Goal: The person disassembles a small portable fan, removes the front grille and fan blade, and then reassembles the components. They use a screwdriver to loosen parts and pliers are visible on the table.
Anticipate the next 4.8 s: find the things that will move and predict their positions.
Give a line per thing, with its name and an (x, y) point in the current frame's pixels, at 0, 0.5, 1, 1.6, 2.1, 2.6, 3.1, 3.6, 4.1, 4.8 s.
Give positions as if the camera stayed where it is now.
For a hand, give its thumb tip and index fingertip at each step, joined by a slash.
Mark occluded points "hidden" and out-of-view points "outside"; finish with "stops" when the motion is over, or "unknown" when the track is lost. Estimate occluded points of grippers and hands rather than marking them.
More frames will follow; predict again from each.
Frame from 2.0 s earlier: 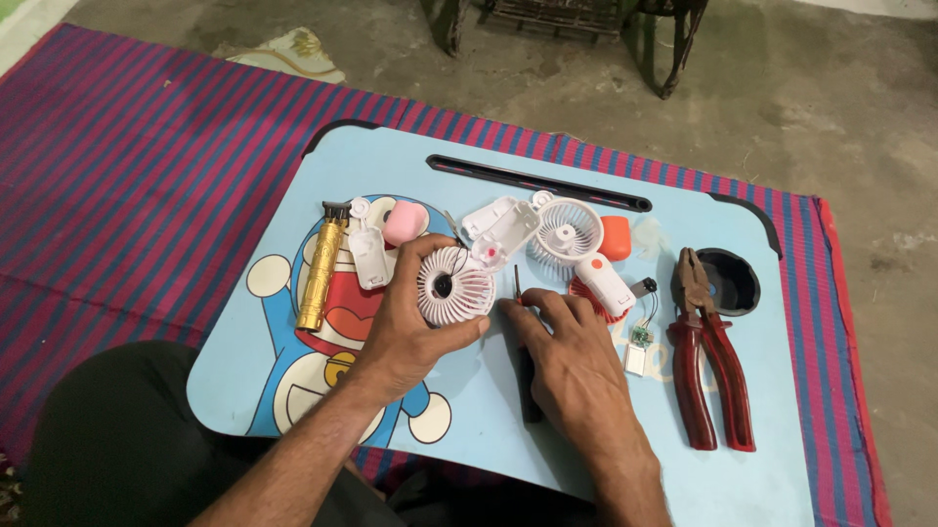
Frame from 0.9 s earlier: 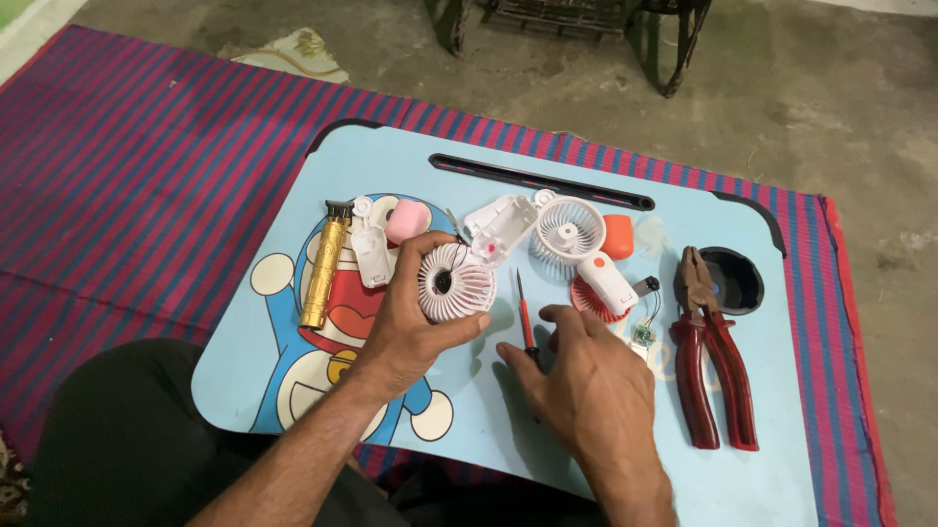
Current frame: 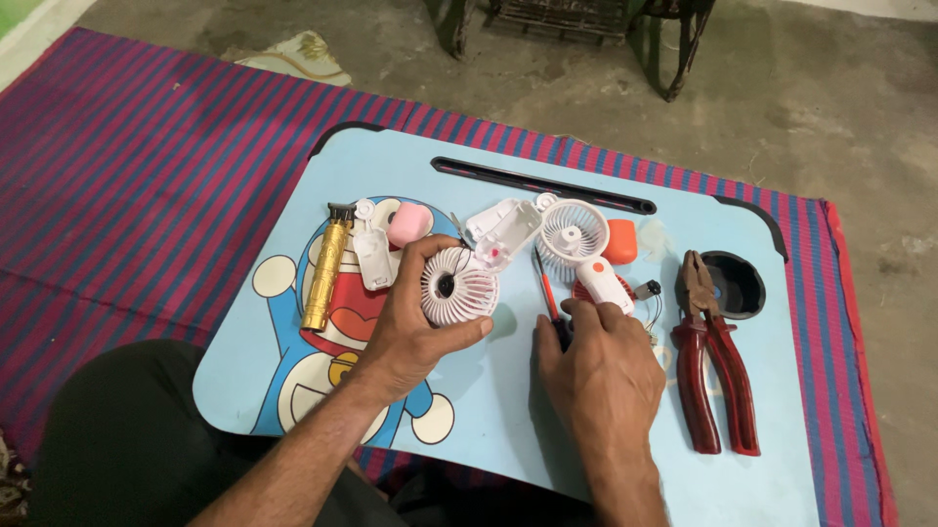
white mini fan body with opened handle: (459, 288) (459, 288) (464, 290) (465, 291) (472, 301) (471, 296) (477, 284) (476, 275) (478, 267) (478, 283)
pink fan grille with strawberry center: hidden hidden hidden hidden hidden hidden (483, 309) (481, 301) (480, 294) (476, 289)
red screwdriver with black handle: (558, 324) (552, 302) stops
left hand: (487, 326)/(459, 249) (487, 328)/(459, 248) (491, 334)/(463, 251) (483, 333)/(468, 250) (479, 347)/(486, 262) (474, 330)/(470, 244) (469, 336)/(481, 258) (459, 307)/(479, 260) (459, 282)/(488, 280) (457, 270)/(484, 283)
right hand: (545, 325)/(571, 308) (511, 315)/(526, 291) (479, 342)/(510, 268) (489, 343)/(537, 244) (511, 336)/(512, 272) (508, 327)/(525, 275) (508, 322)/(538, 267) (517, 317)/(536, 261) (514, 315)/(536, 259) (519, 310)/(535, 259)

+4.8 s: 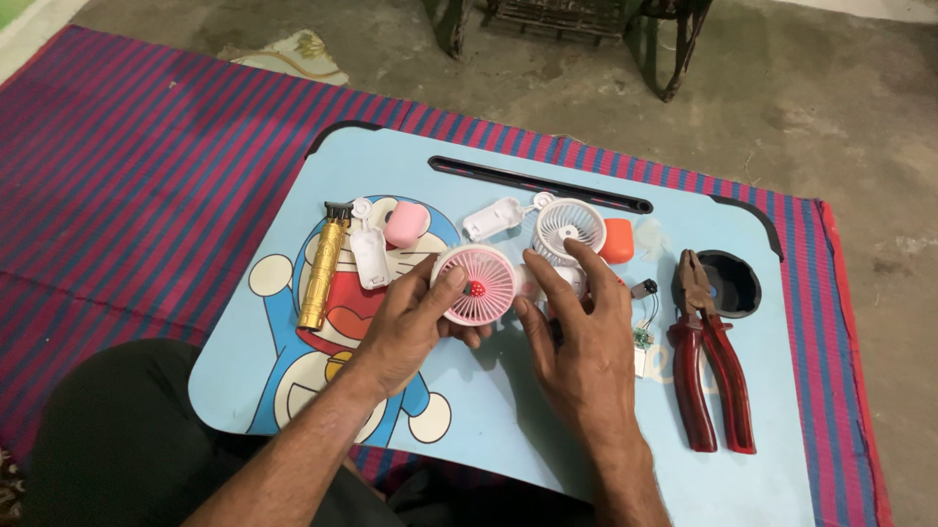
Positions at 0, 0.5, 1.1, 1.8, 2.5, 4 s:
white mini fan body with opened handle: (476, 281) (475, 284) (477, 282) (474, 280) (474, 284) (459, 273)
pink fan grille with strawberry center: (475, 287) (475, 286) (477, 282) (474, 280) (477, 286) (495, 270)
left hand: (456, 268)/(483, 281) (458, 270)/(476, 256) (495, 348)/(470, 235) (495, 336)/(466, 238) (487, 333)/(465, 246) (493, 323)/(464, 231)
right hand: (518, 308)/(534, 257) (520, 305)/(529, 258) (523, 301)/(532, 259) (539, 298)/(559, 250) (490, 309)/(524, 261) (506, 285)/(530, 252)

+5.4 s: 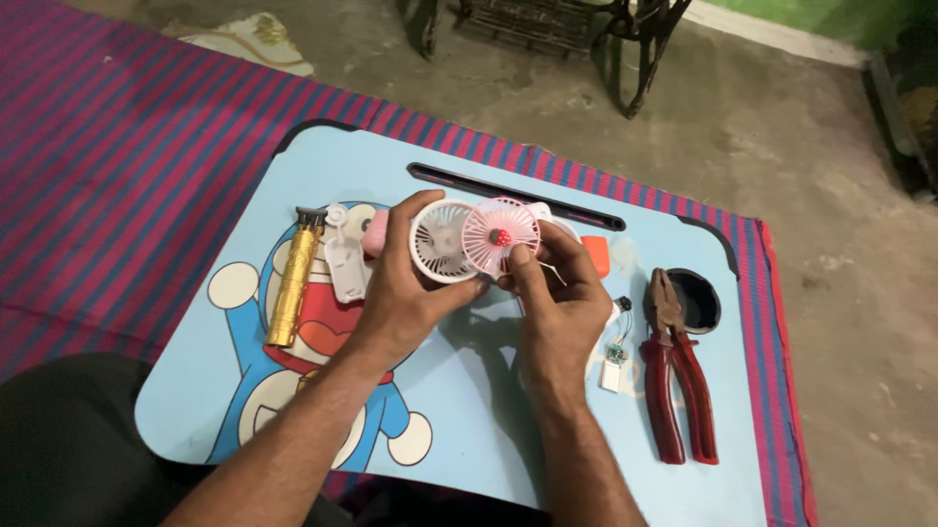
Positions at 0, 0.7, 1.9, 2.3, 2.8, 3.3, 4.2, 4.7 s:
white mini fan body with opened handle: (447, 242) (448, 245) (452, 239) (451, 241) (466, 251) (468, 273) (482, 284) (481, 280)
pink fan grille with strawberry center: (500, 237) (493, 250) (473, 260) (473, 262) (475, 256) (456, 217) (425, 188) (429, 210)
left hand: (481, 286)/(442, 196) (485, 295)/(449, 199) (487, 291)/(452, 198) (487, 294)/(453, 202) (499, 297)/(464, 203) (500, 315)/(471, 228) (499, 338)/(485, 240) (500, 333)/(482, 242)
right hand: (520, 252)/(532, 227) (520, 260)/(532, 239) (498, 287)/(508, 275) (498, 281)/(511, 280) (492, 282)/(508, 273) (476, 249)/(499, 225) (444, 174)/(461, 160) (451, 194)/(460, 179)

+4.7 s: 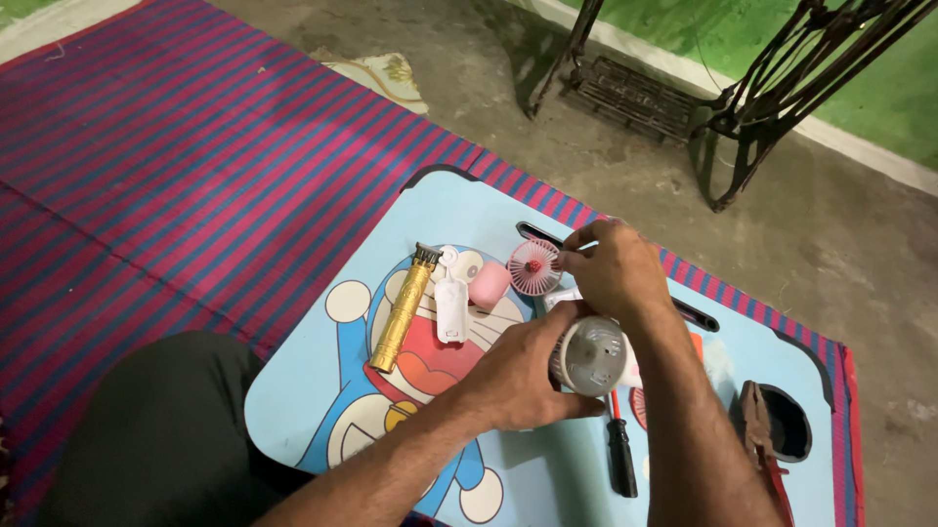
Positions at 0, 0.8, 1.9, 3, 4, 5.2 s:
white mini fan body with opened handle: (591, 356) (593, 355) (594, 353) (618, 357) (621, 348) (614, 346)
left hand: (604, 416)/(597, 318) (605, 416)/(595, 325) (611, 417)/(602, 313) (624, 412)/(616, 314) (612, 397)/(620, 304) (619, 413)/(624, 297)
right hand: (564, 260)/(573, 246) (553, 271)/(566, 268) (588, 248)/(607, 254) (653, 383)/(685, 369) (623, 399)/(698, 354) (654, 397)/(705, 360)

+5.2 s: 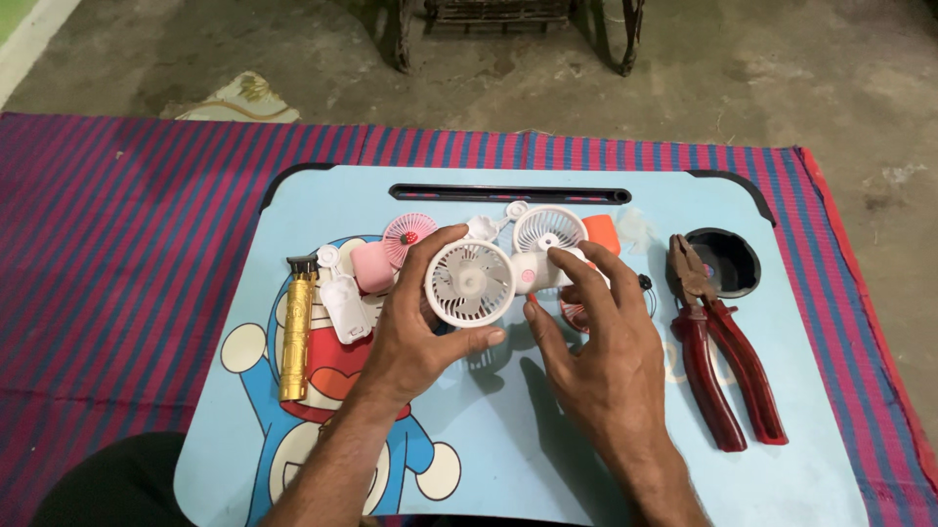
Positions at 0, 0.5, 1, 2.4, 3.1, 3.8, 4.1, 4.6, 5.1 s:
white mini fan body with opened handle: (471, 284) (465, 285) (435, 268) (459, 292) (481, 274) (474, 273) (475, 273) (480, 274) (483, 280)
left hand: (502, 345)/(465, 232) (496, 341)/(460, 235) (453, 316)/(444, 237) (445, 308)/(468, 248) (458, 305)/(469, 258) (463, 300)/(461, 274) (463, 302)/(459, 276) (479, 321)/(465, 274) (492, 337)/(477, 276)
right hand: (529, 314)/(557, 256) (508, 315)/(534, 269) (524, 315)/(560, 257) (534, 309)/(551, 255) (563, 290)/(556, 274) (582, 285)/(617, 257) (535, 302)/(569, 273) (501, 317)/(521, 299) (498, 317)/(520, 296)

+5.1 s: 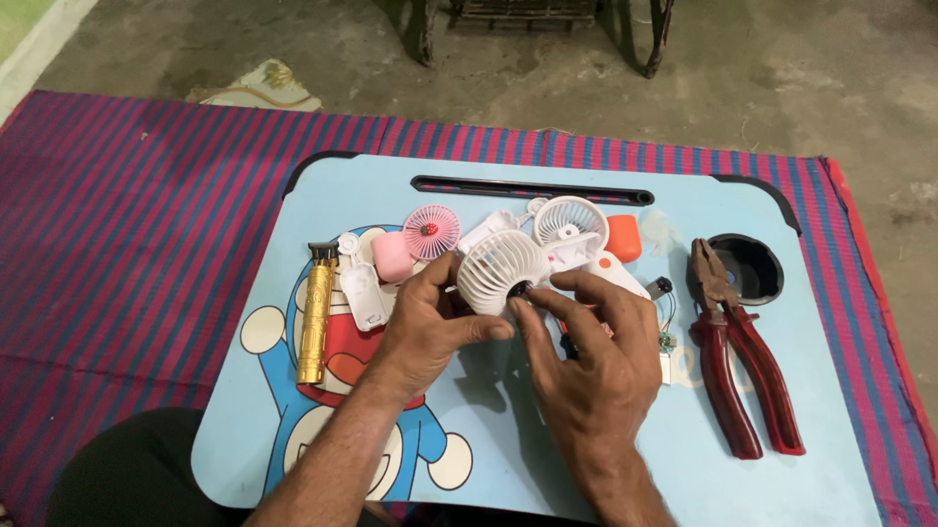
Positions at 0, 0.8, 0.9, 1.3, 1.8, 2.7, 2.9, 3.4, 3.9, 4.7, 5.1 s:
left hand: (508, 329)/(495, 269) (506, 330)/(495, 272) (503, 313)/(485, 275) (479, 286)/(474, 280) (490, 292)/(478, 268) (485, 287)/(485, 249) (486, 288)/(488, 252) (484, 290)/(488, 248) (476, 316)/(488, 261) (470, 324)/(477, 238) (492, 334)/(483, 241)
right hand: (515, 309)/(538, 290) (518, 308)/(534, 290) (521, 306)/(538, 289) (516, 316)/(547, 284) (514, 315)/(539, 280) (535, 311)/(542, 288) (541, 307)/(544, 284) (538, 309)/(546, 284) (514, 327)/(560, 234) (515, 325)/(538, 272) (510, 319)/(531, 286)

